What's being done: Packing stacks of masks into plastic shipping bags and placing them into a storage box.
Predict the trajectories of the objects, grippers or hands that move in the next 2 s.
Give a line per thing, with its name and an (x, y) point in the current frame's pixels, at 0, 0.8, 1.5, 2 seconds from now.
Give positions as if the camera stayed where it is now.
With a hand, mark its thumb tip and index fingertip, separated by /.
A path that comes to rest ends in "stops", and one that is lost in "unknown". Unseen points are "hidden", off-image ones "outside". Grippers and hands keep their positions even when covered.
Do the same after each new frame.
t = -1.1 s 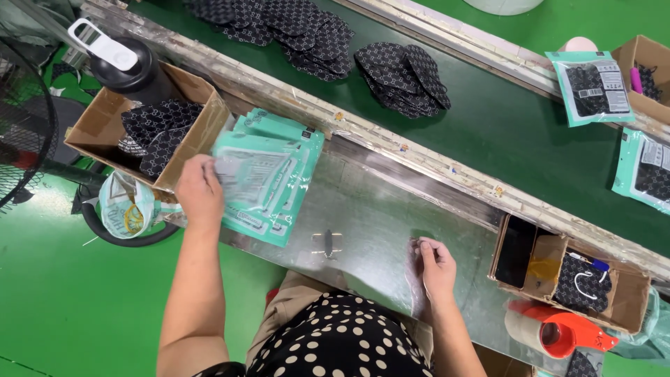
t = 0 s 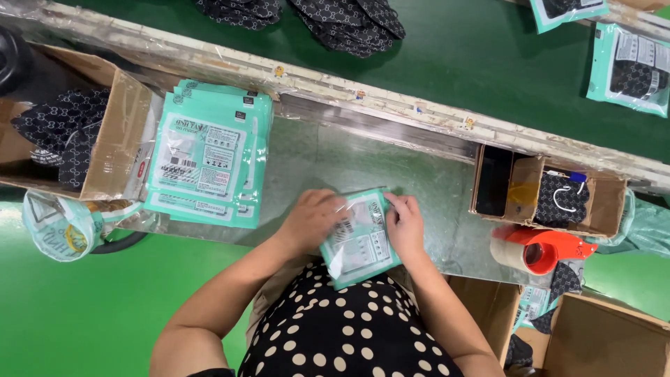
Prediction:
teal and clear plastic mask bag: (359, 237) (352, 221) (355, 224) (357, 224)
left hand: (336, 228)/(350, 216) (322, 241)/(337, 209) (340, 254)/(340, 212) (342, 253)/(343, 212)
right hand: (392, 210)/(387, 194) (345, 247)/(348, 214) (438, 235)/(471, 211) (528, 233)/(576, 223)

